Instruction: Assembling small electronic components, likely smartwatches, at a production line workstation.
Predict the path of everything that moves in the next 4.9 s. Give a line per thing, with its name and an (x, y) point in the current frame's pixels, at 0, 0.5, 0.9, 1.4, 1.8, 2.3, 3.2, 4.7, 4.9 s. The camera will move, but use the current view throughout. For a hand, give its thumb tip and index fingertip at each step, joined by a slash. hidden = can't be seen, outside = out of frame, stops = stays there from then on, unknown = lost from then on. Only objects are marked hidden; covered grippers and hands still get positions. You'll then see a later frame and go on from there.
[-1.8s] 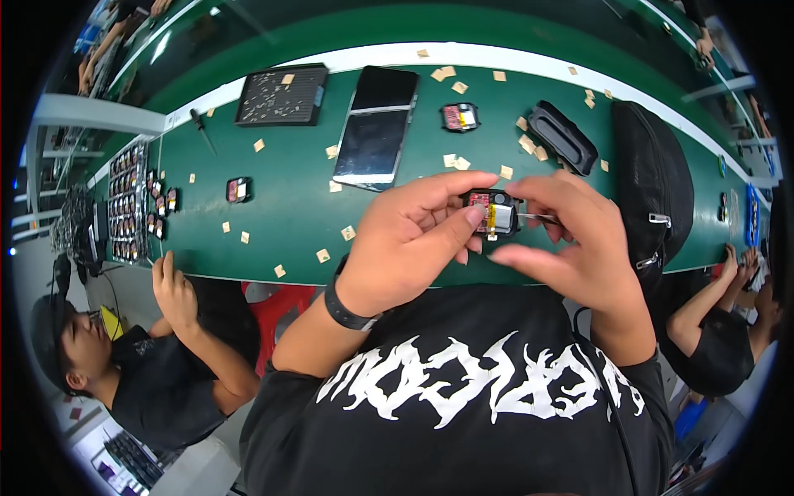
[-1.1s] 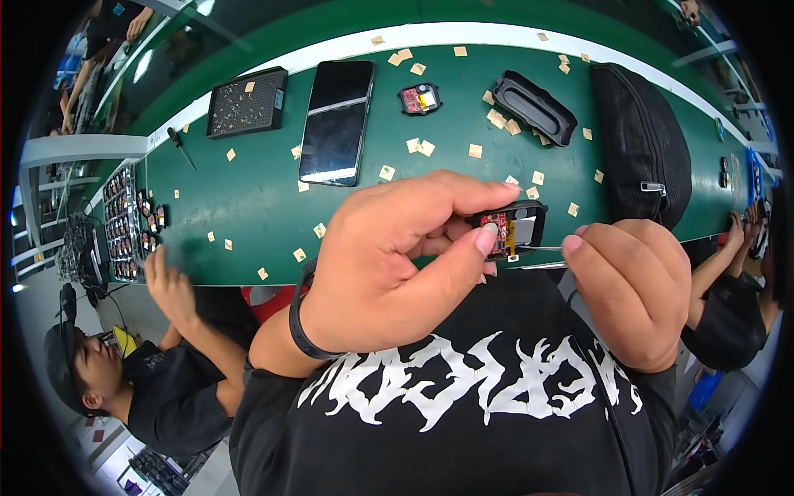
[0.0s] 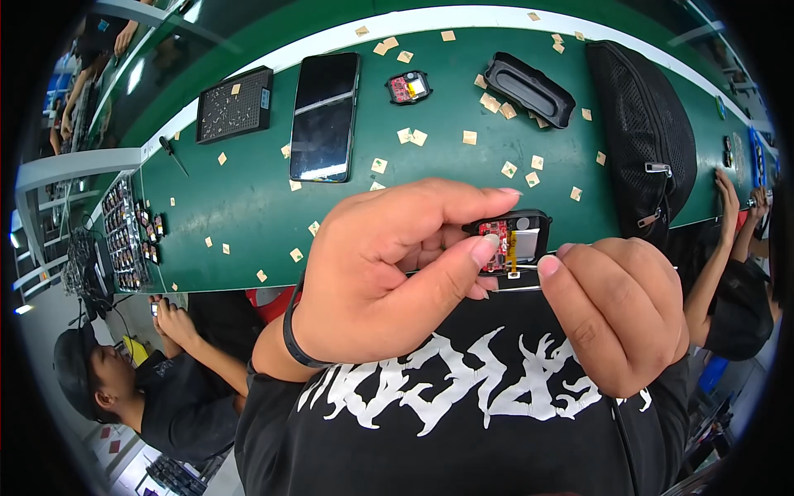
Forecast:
black smartwatch case with red circuit board: (511, 242) (510, 256) (513, 254) (512, 258) (515, 260) (511, 258) (515, 272) hidden hidden
black smartwatch case with red circuit board: hidden hidden hidden hidden hidden hidden hidden (651, 125) (649, 107)
metal tweezers: (532, 275) (520, 286) (527, 287) (521, 287) (526, 293) (530, 290) (525, 301) (652, 116) (645, 96)
left hand: (477, 249)/(499, 201) (474, 255)/(503, 216) (480, 257)/(505, 213) (478, 259)/(507, 222) (481, 263)/(505, 220) (482, 263)/(503, 223) (480, 268)/(512, 232) (180, 233)/(175, 220) (155, 206)/(151, 206)
right hand: (562, 285)/(562, 254) (555, 300)/(549, 275) (558, 295)/(559, 274) (552, 293)/(556, 277) (555, 300)/(563, 285) (559, 294)/(568, 278) (553, 303)/(558, 294) (645, 133)/(654, 129) (643, 119)/(653, 117)

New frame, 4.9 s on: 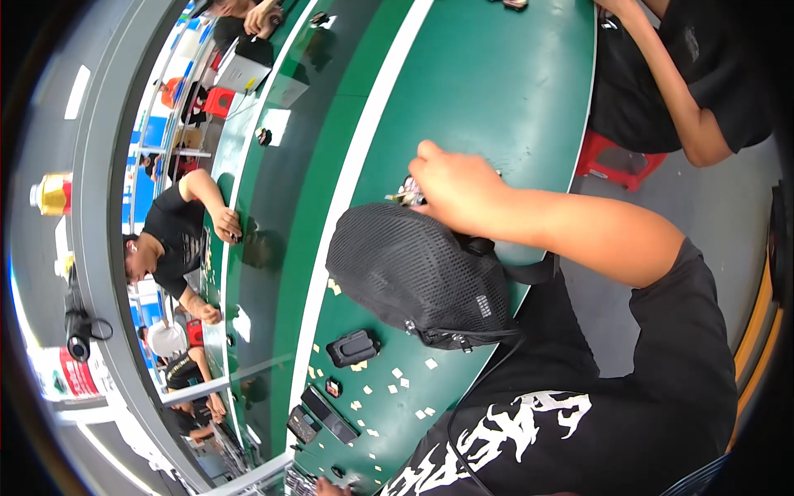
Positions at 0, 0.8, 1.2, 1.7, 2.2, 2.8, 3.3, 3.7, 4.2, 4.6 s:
black smartwatch case with red circuit board: (413, 191) (344, 446) (354, 444) (354, 442) (363, 443) (357, 451) (367, 444) (363, 447) (361, 462) (367, 465)
metal tweezers: (398, 196) (390, 347) (387, 421) (393, 425) (399, 428) (379, 443) (370, 433) (363, 424) (413, 462) (394, 474)
left hand: (314, 477)/(313, 477) (368, 437)/(355, 411) (371, 438)/(354, 437) (365, 441)/(355, 435) (372, 449)/(361, 436) (374, 448)/(362, 442) (384, 448)/(371, 439) (376, 448)/(366, 432) (364, 463)/(360, 445) (371, 473)/(362, 453)
right hand: (424, 208)/(428, 183) (396, 434)/(389, 419) (393, 439)/(398, 431) (390, 439)/(391, 427) (400, 439)/(404, 430) (389, 448)/(373, 446) (383, 439)/(382, 432) (369, 439)/(373, 429) (424, 460)/(398, 458) (400, 465)/(375, 468)

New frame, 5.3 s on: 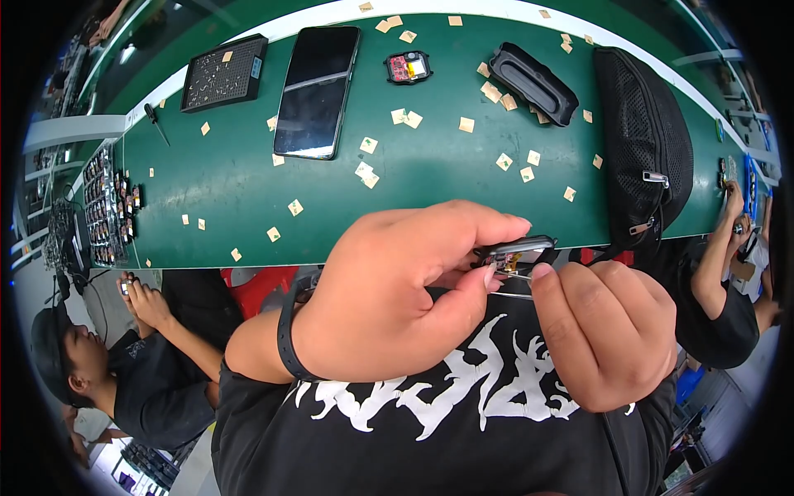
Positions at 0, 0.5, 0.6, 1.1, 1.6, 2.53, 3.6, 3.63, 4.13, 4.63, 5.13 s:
black smartwatch case with red circuit board: (515, 254) (246, 196) (204, 208) (191, 208) (172, 208) stops
black smartwatch case with red circuit board: hidden (680, 140) (680, 140) (700, 150) (522, 170) (494, 169) (513, 176) (513, 176) (531, 201) (535, 217) (535, 241)
metal tweezers: (522, 285) hidden hidden hidden hidden hidden (577, 218) (576, 219) (589, 208) (604, 195) hidden
left hand: (466, 270)/(500, 231) (243, 202)/(236, 180) (202, 212)/(195, 199) (170, 187)/(153, 173) (517, 187)/(525, 135) (484, 174)/(472, 151) (510, 185)/(499, 170) (511, 186)/(500, 170) (506, 225)/(521, 198) (509, 225)/(534, 177) (483, 251)/(548, 189)
right hand: (564, 301)/(561, 268) (701, 178)/(708, 178) (688, 166)/(698, 161) (690, 157)/(699, 140) (610, 207)/(617, 164) (534, 210)/(555, 194) (532, 199)/(540, 179) (532, 199)/(540, 179) (547, 200)/(569, 195) (569, 219)/(562, 200) (543, 318)/(602, 297)

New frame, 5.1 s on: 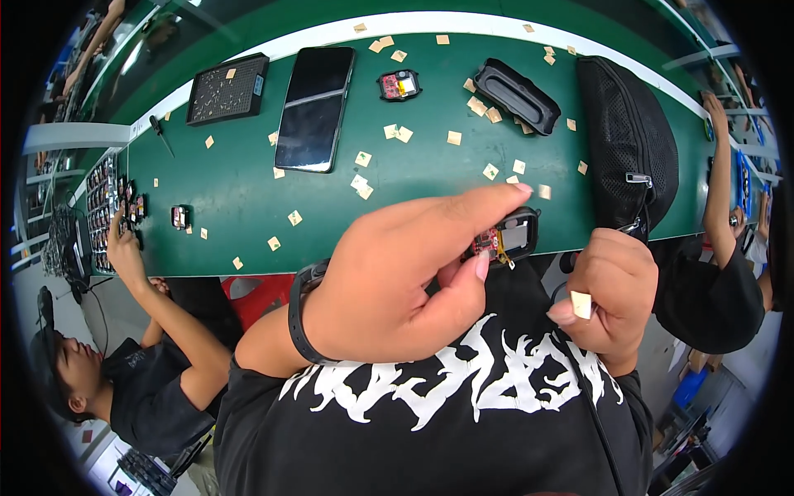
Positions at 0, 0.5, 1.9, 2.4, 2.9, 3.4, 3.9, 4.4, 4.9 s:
black smartwatch case with red circuit board: (506, 237) (372, 194) hidden hidden (214, 218) hidden hidden hidden hidden
black smartwatch case with red circuit board: hidden hidden hidden hidden hidden hidden (674, 166) (614, 205) (458, 180)
left hand: (464, 252)/(521, 192) (365, 209)/(372, 170) (333, 123)/(313, 110) unknown
right hand: (527, 315)/(584, 293) (574, 261)/(598, 257) (685, 155)/(684, 166) (690, 151)/(688, 162) (684, 158)/(684, 169) (676, 167)/(677, 179) (670, 159)/(678, 165) (576, 212)/(623, 149) (518, 212)/(534, 235)

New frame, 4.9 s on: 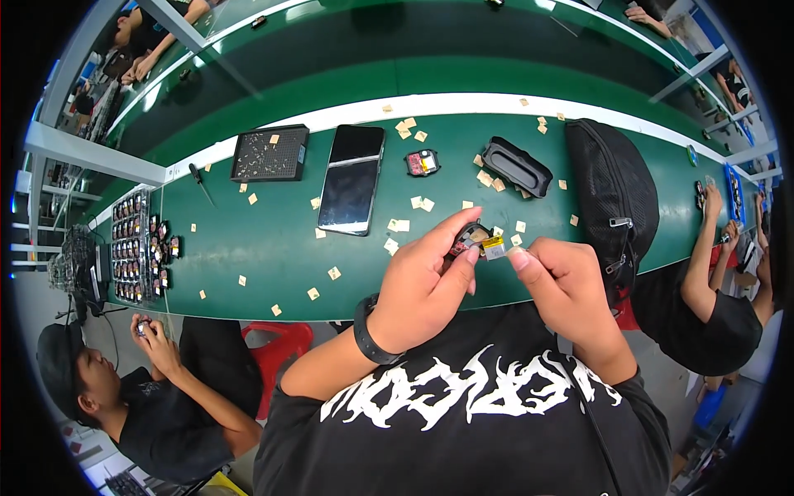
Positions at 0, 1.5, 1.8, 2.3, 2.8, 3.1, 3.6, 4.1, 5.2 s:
black smartwatch case with red circuit board: (471, 239) (481, 250) (479, 257) (478, 266) (477, 259) (472, 258) (357, 256) (326, 298) hidden
metal tweezers: hidden (511, 260) hidden hidden hidden (531, 273) hidden hidden hidden
left hand: (472, 257)/(477, 214) (481, 263)/(493, 241) (474, 274)/(490, 239) (472, 275)/(490, 243) (475, 280)/(478, 227) (469, 277)/(471, 223) (355, 273)/(356, 235) (322, 322)/(321, 273) (220, 253)/(210, 250)
right hand: (519, 260)/(532, 277) (496, 268)/(497, 262) (490, 264)/(496, 258) (496, 273)/(499, 247) (490, 291)/(487, 245) (505, 284)/(493, 266) (572, 213)/(560, 262) (514, 218)/(519, 254) (662, 239)/(665, 241)

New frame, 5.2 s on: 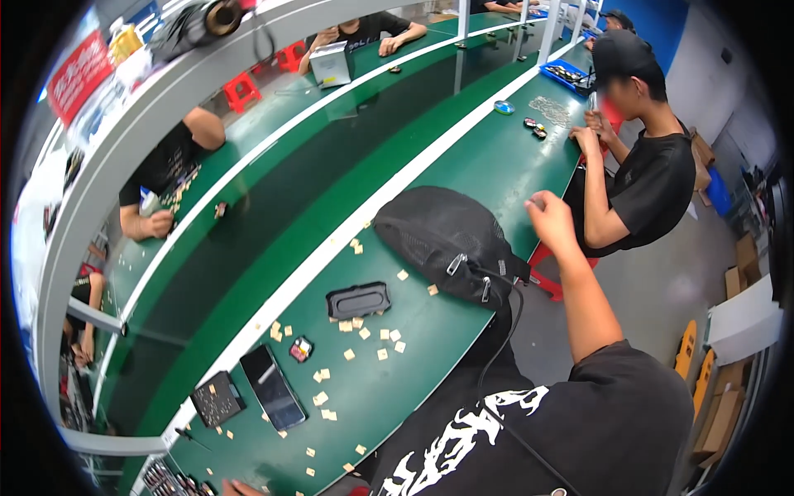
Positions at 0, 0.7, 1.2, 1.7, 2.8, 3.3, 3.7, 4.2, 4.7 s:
black smartwatch case with red circuit board: hidden hidden hidden hidden (481, 173) (481, 173) (481, 173) (476, 161) (317, 413)
metal tweezers: hidden hidden (466, 187) (456, 196) (320, 278) hidden hidden hidden (341, 361)
left hand: (236, 481)/(230, 482) (287, 442)/(283, 446) (284, 441)/(285, 451) (287, 439)/(292, 454) (293, 444)/(290, 442) (295, 441)/(292, 439) (288, 447)/(286, 444) (324, 423)/(318, 414) (326, 415)/(309, 389)
right hand: (527, 204)/(534, 200) (432, 218)/(418, 207) (466, 194)/(464, 187) (465, 197)/(465, 195) (337, 293)/(334, 287) (211, 321)/(210, 305) (488, 167)/(506, 142) (474, 174)/(478, 159) (343, 372)/(355, 366)

